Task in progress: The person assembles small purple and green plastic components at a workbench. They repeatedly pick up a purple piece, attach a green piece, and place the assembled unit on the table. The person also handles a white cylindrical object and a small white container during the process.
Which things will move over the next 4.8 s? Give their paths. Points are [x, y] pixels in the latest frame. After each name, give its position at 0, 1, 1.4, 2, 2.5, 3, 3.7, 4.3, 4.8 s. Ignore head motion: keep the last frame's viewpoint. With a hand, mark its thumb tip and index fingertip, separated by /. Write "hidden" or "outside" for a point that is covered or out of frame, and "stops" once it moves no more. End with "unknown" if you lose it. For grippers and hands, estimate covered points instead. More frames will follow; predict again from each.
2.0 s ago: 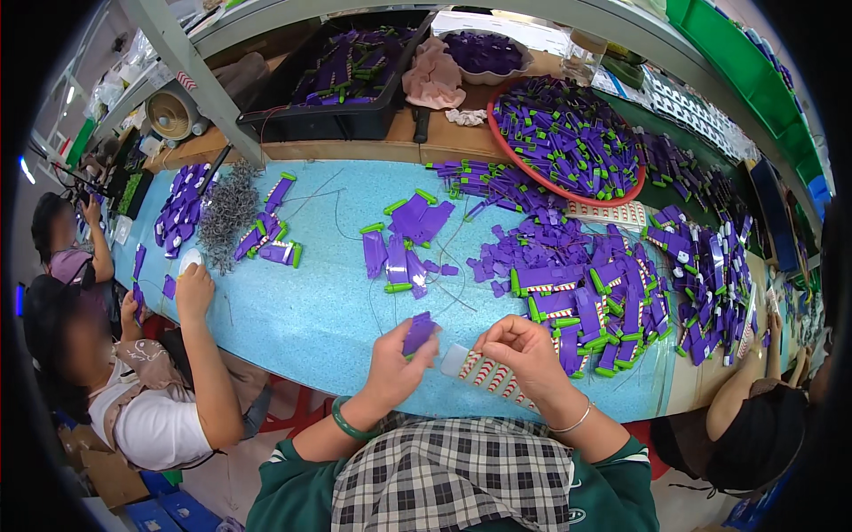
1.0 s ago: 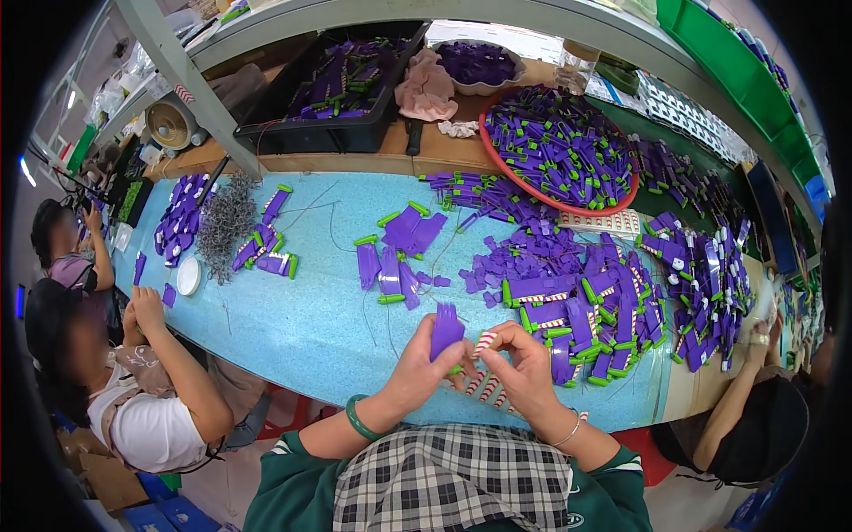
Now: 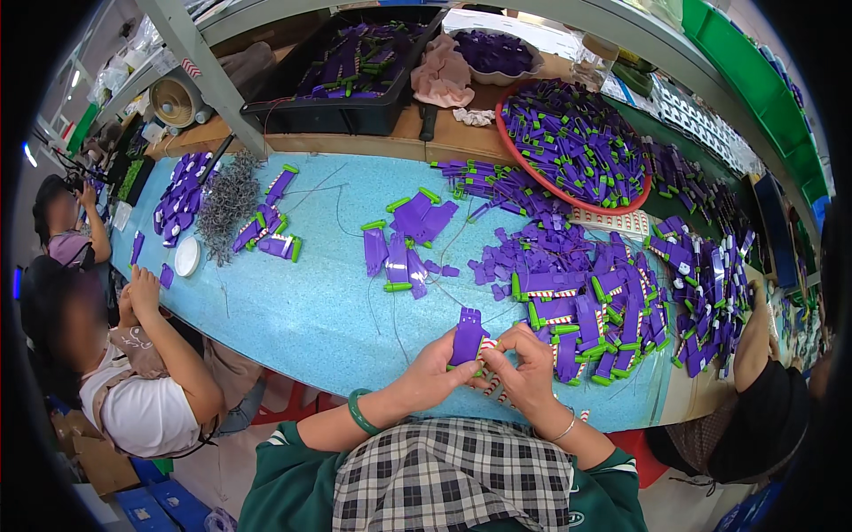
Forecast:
purple toy wing with green tip: [467, 339] [472, 363] [464, 356] [481, 373] [551, 318] [490, 341] [487, 346] [469, 365] [455, 357]
red and white striped sticker: [487, 347] [483, 359] [482, 364] [497, 364] [565, 319] [512, 336] [502, 345] [489, 356] [420, 329]
narrow purple strip with green tip: hidden hidden hidden hidden hidden [471, 358] [463, 337] [471, 354] hidden
left hand: [479, 361]/[487, 345] [472, 373]/[470, 360] [458, 376]/[455, 384] [469, 379]/[474, 382] [486, 225]/[484, 213] [469, 358]/[478, 335] [460, 349]/[464, 333] [468, 364]/[472, 350] [458, 364]/[458, 362]
right hand: [484, 354]/[494, 357] [512, 332]/[487, 323] [481, 343]/[484, 352] [491, 390]/[497, 413] [544, 331]/[545, 311] [498, 358]/[491, 343] [507, 361]/[500, 337] [492, 375]/[477, 349] [473, 367]/[473, 356]

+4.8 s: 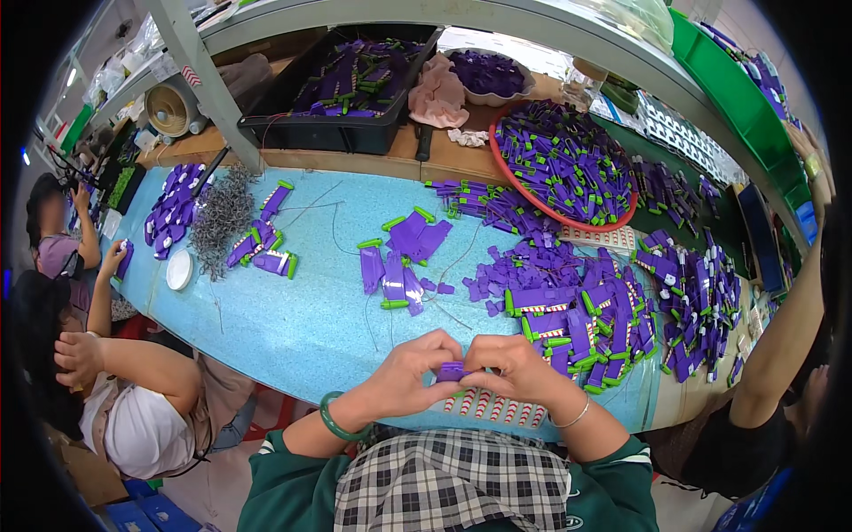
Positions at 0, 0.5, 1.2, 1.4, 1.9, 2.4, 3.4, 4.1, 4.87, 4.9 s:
purple toy wing with green tip: [451, 371] [324, 308] [472, 358] [468, 367] [541, 345] [532, 354] hidden hidden hidden hidden
purple toy wing with green tip: [371, 266] [371, 266] [371, 266] [371, 266] [371, 266] [330, 241] [436, 357] [431, 352] [448, 339] [447, 339]
sheet of red and white striped stickers: [493, 407] [493, 407] [493, 407] [493, 407] [493, 407] [470, 401] [481, 380] [481, 362] hidden hidden
red and white striped sticker: [419, 345] [337, 308] [458, 335] [489, 340] [554, 349] hidden hidden hidden hidden hidden
red and white striped sticker: hidden hidden hidden hidden hidden [451, 397] [465, 373] [464, 355] [467, 347] [467, 347]
left hand: [457, 378]/[456, 376] [323, 298]/[330, 288] [478, 370]/[473, 365] [480, 374]/[478, 374] [438, 315]/[447, 295] [339, 250]/[340, 241] [444, 363]/[443, 361] [448, 361]/[447, 357] [450, 356]/[461, 326] [450, 357]/[460, 327]
right hand: [471, 381]/[471, 370] [486, 294]/[480, 289] [482, 356]/[490, 350] [478, 362]/[487, 359] [559, 311]/[563, 308] [467, 394]/[470, 381] [472, 363]/[475, 356] [472, 352]/[471, 337] [462, 356]/[467, 351] [462, 356]/[467, 352]

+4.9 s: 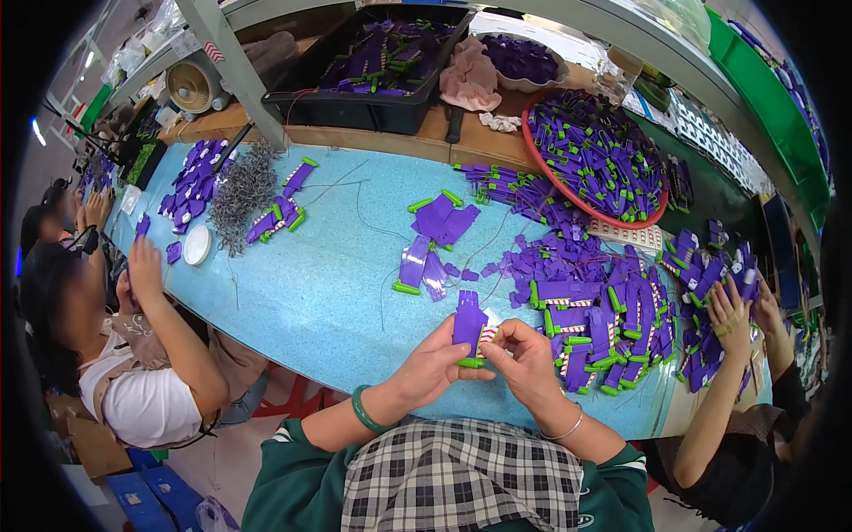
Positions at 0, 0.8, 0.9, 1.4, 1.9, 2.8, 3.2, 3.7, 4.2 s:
purple toy wing with green tip: [469, 327] [473, 341] [473, 343] [483, 372] [484, 366] [572, 311] [543, 328] [511, 331] [498, 375]
red and white striped sticker: [487, 336] [492, 346] [493, 349] [476, 372] [496, 370] [583, 312] [555, 329] [524, 330] hidden
narrow purple strip with green tip: hidden hidden hidden hidden hidden hidden [504, 239] [485, 330] [490, 368]
left hand: [470, 346]/[483, 316] [486, 361]/[494, 341] [486, 363]/[494, 343] [495, 363]/[492, 392] [471, 366]/[473, 377] [519, 244]/[518, 237] [492, 249]/[493, 244] [485, 340]/[490, 322] [479, 371]/[489, 359]
right hand: [482, 346]/[487, 342] [489, 351]/[502, 356] [486, 355]/[500, 349] [492, 345]/[473, 352] [491, 347]/[492, 354] [562, 326]/[562, 317] [540, 345]/[545, 316] [515, 348]/[508, 326] [511, 385]/[495, 368]

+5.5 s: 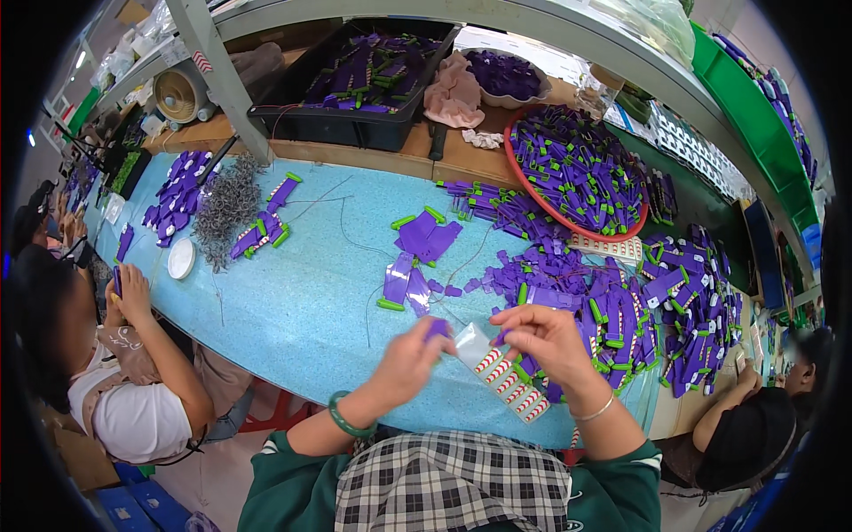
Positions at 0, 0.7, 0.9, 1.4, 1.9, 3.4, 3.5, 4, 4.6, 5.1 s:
purple toy wing with green tip: [437, 330] [478, 377] [470, 369] [546, 345] [563, 341] stops
purple toy wing with green tip: [397, 282] [397, 282] [397, 282] [397, 282] [370, 279] [444, 361] [440, 348] [461, 338] [462, 340] [466, 351]
sheet of red and white striped stickers: [502, 374] [502, 374] [502, 374] [502, 374] [492, 365] [483, 404] stops
red and white striped sticker: hidden hidden hidden hidden hidden [465, 362] [466, 352] [479, 347] [478, 350] [484, 358]
left hand: [439, 335]/[446, 332] [487, 385]/[482, 386] [479, 355]/[483, 369] [471, 328]/[463, 303] [355, 298]/[353, 294] [460, 371]/[459, 371] [459, 364]/[460, 363] [461, 352]/[473, 330] [469, 367]/[478, 337] [467, 369]/[478, 360]
right hand: [506, 337]/[499, 327] [484, 368]/[491, 366] [504, 361]/[495, 352] [545, 351]/[557, 309] [495, 366]/[505, 359] [475, 366]/[477, 353] [484, 355]/[491, 339] [473, 360]/[481, 357] [474, 365]/[482, 362] [469, 369]/[481, 349]

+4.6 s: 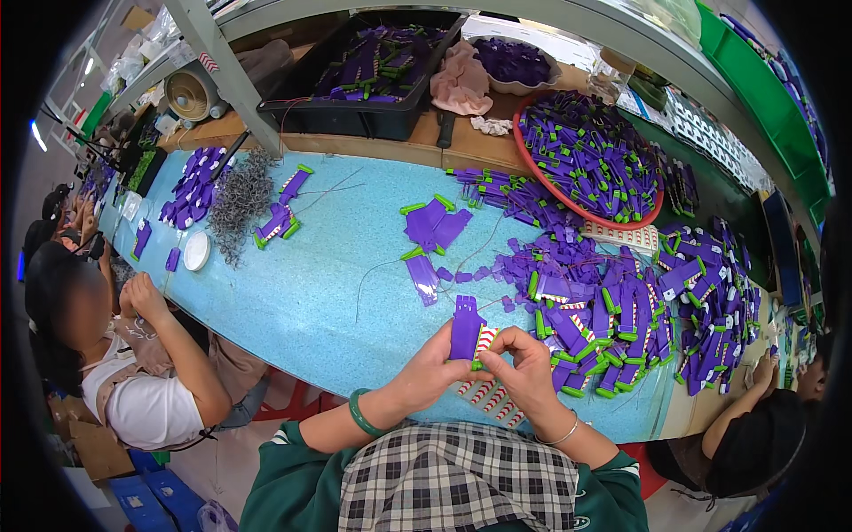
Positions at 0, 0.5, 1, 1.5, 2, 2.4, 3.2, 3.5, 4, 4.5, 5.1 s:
purple toy wing with green tip: [466, 330] [470, 341] [480, 363] [470, 362] [476, 385] [466, 354] [522, 333] [498, 339] [508, 343] [471, 360] [424, 323]
red and white striped sticker: [485, 340] [490, 349] hidden hidden hidden hidden [529, 336] [507, 333] [520, 346] [475, 356] hidden
narrow purple strip with green tip: hidden hidden hidden hidden hidden hidden [475, 218] [475, 254] [475, 329] [489, 361] hidden
left hand: [474, 358]/[484, 327] [472, 360]/[484, 351] [472, 351]/[487, 356] [451, 377]/[460, 375] [464, 388]/[469, 384] [464, 355]/[461, 349] [461, 228]/[460, 218] [481, 365]/[486, 348] [469, 340]/[475, 323] [477, 370]/[480, 361] [430, 338]/[426, 334]
right hand: [480, 355]/[488, 352] [474, 360]/[487, 340] [480, 328]/[459, 319] [465, 334]/[468, 347] [462, 356]/[451, 359] [506, 365]/[503, 372] [520, 351]/[519, 330] [503, 355]/[500, 331] [515, 357]/[516, 337] [489, 381]/[489, 361] [517, 319]/[522, 317]

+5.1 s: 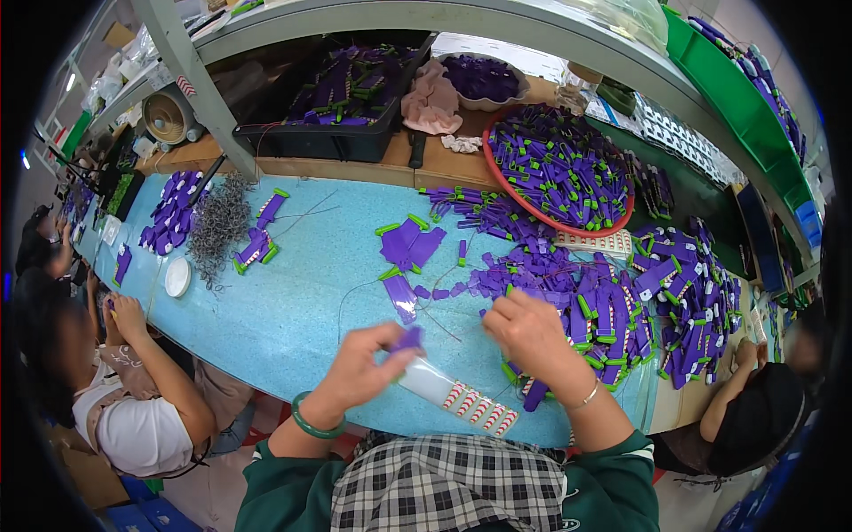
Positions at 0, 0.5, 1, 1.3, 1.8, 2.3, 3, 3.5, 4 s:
purple toy wing with green tip: [406, 340] [417, 330] [468, 372] [467, 375] hidden hidden hidden hidden hidden
purple toy wing with green tip: [401, 295] [401, 295] [401, 295] [401, 295] [405, 301] [389, 345] [429, 351] [443, 344] [445, 350]
sheet of red and white striped stickers: [459, 398] [459, 398] [459, 398] [459, 398] [459, 398] [440, 397] [464, 407] stops
red and white striped sticker: hidden hidden hidden hidden [447, 397] [447, 397] [461, 352] [462, 350] [465, 357]
left hand: [413, 355]/[409, 351] [419, 331]/[428, 334] [476, 381]/[473, 373] [478, 379]/[474, 387] [399, 296]/[408, 285] [386, 343]/[403, 342] [448, 361]/[452, 363] [446, 361]/[456, 338] [459, 372]/[464, 346]
right hand: [496, 331]/[501, 329] [486, 336]/[482, 329] [474, 368]/[483, 363] [472, 369]/[482, 366] [514, 368]/[520, 355] [455, 393]/[454, 388] [460, 367]/[463, 353] [458, 365]/[465, 361] [461, 366]/[472, 368]

